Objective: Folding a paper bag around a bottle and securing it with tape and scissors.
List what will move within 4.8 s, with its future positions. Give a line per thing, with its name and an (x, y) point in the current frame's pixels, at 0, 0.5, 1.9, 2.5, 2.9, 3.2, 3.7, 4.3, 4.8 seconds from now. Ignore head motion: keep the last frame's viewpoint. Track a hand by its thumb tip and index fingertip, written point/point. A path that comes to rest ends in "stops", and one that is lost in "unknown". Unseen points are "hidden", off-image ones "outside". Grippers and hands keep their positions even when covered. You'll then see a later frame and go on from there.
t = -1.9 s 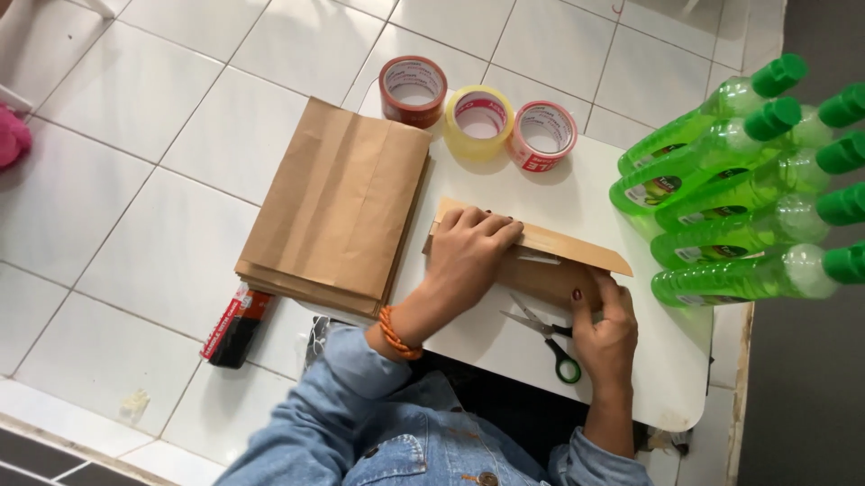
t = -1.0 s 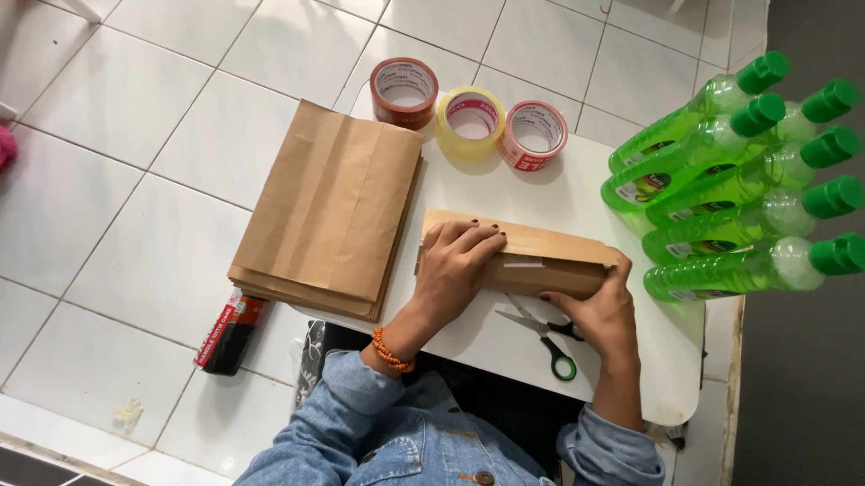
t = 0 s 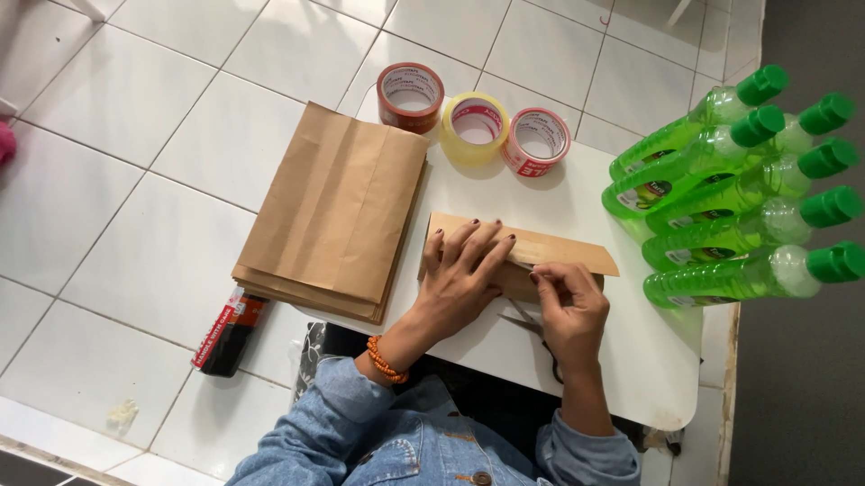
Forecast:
left hand: (493, 290)/(512, 241) (493, 303)/(511, 257) (468, 261)/(440, 228) (472, 256)/(469, 247) (526, 298)/(512, 257) (510, 312)/(517, 251) (527, 291)/(536, 255) (530, 283)/(534, 251) (528, 261)/(533, 253)
right hand: (534, 272)/(535, 269) (553, 217)/(556, 213) (580, 271)/(588, 261) (579, 267)/(584, 262) (575, 263)/(583, 260) (577, 260)/(588, 262) (578, 257)/(618, 250) (559, 219)/(562, 217) (568, 223)/(571, 223)

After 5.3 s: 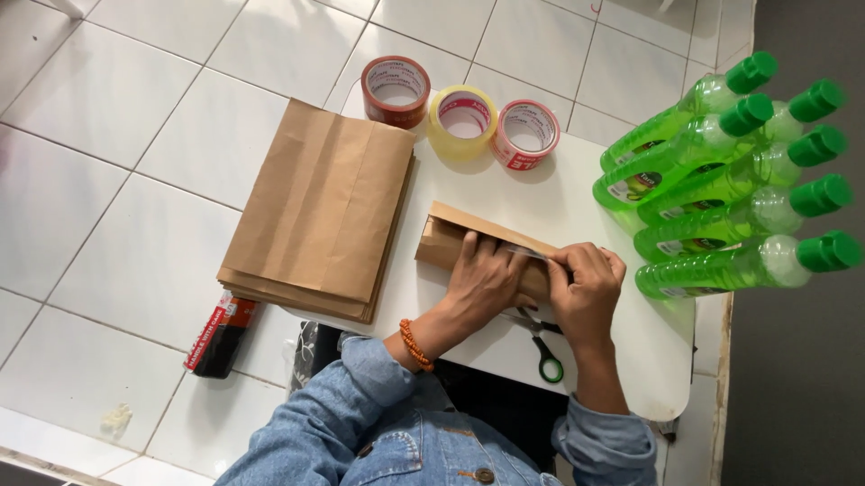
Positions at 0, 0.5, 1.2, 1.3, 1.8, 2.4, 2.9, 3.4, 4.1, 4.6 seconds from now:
left hand: (521, 303)/(523, 248) (525, 301)/(513, 268) (521, 283)/(508, 256) (523, 282)/(501, 248) (513, 298)/(513, 233) (533, 290)/(504, 254) (506, 285)/(503, 254) (502, 274)/(503, 261) (510, 271)/(511, 256) (507, 254)/(508, 246)
right hand: (546, 258)/(551, 262) (545, 259)/(550, 265) (542, 263)/(548, 270) (541, 264)/(547, 271) (543, 270)/(547, 275) (546, 275)/(552, 260) (545, 276)/(550, 263) (548, 282)/(552, 269) (533, 283)/(539, 262) (530, 261)/(532, 242)

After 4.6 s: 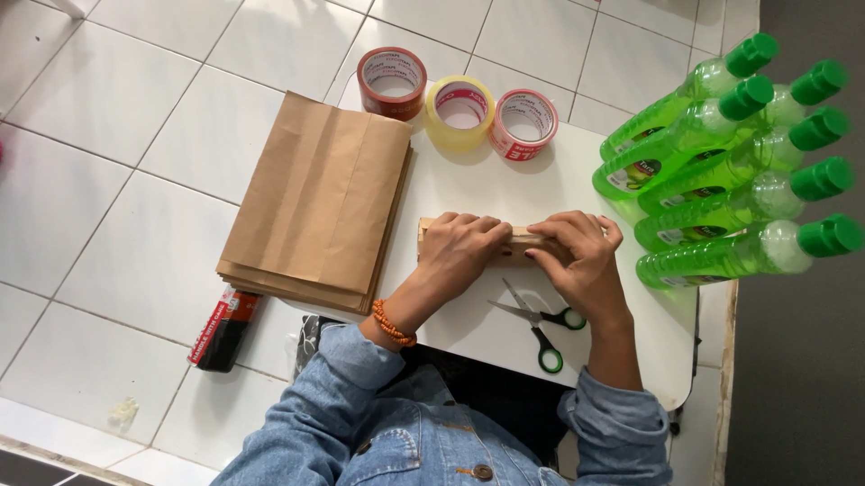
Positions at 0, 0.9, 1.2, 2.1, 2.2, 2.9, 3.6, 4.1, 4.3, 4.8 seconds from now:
brown paper bag wrapped around a bottle: (512, 242) (513, 239) (513, 239) (514, 240) (513, 240) (515, 241) (511, 244) (512, 272) (513, 278) (513, 271)
left hand: (504, 244)/(505, 236) (502, 243)/(502, 234) (503, 247)/(502, 238) (500, 245)/(503, 230) (501, 244)/(503, 230) (503, 245)/(501, 227) (499, 250)/(500, 231) (532, 308)/(530, 231) (526, 311)/(531, 243) (520, 299)/(569, 263)
right hand: (526, 250)/(529, 230) (531, 244)/(530, 230) (528, 231)/(526, 236) (524, 246)/(522, 247) (524, 246)/(522, 246) (498, 287)/(512, 252) (533, 308)/(552, 269) (596, 324)/(623, 296) (580, 319)/(611, 287) (577, 304)/(600, 268)

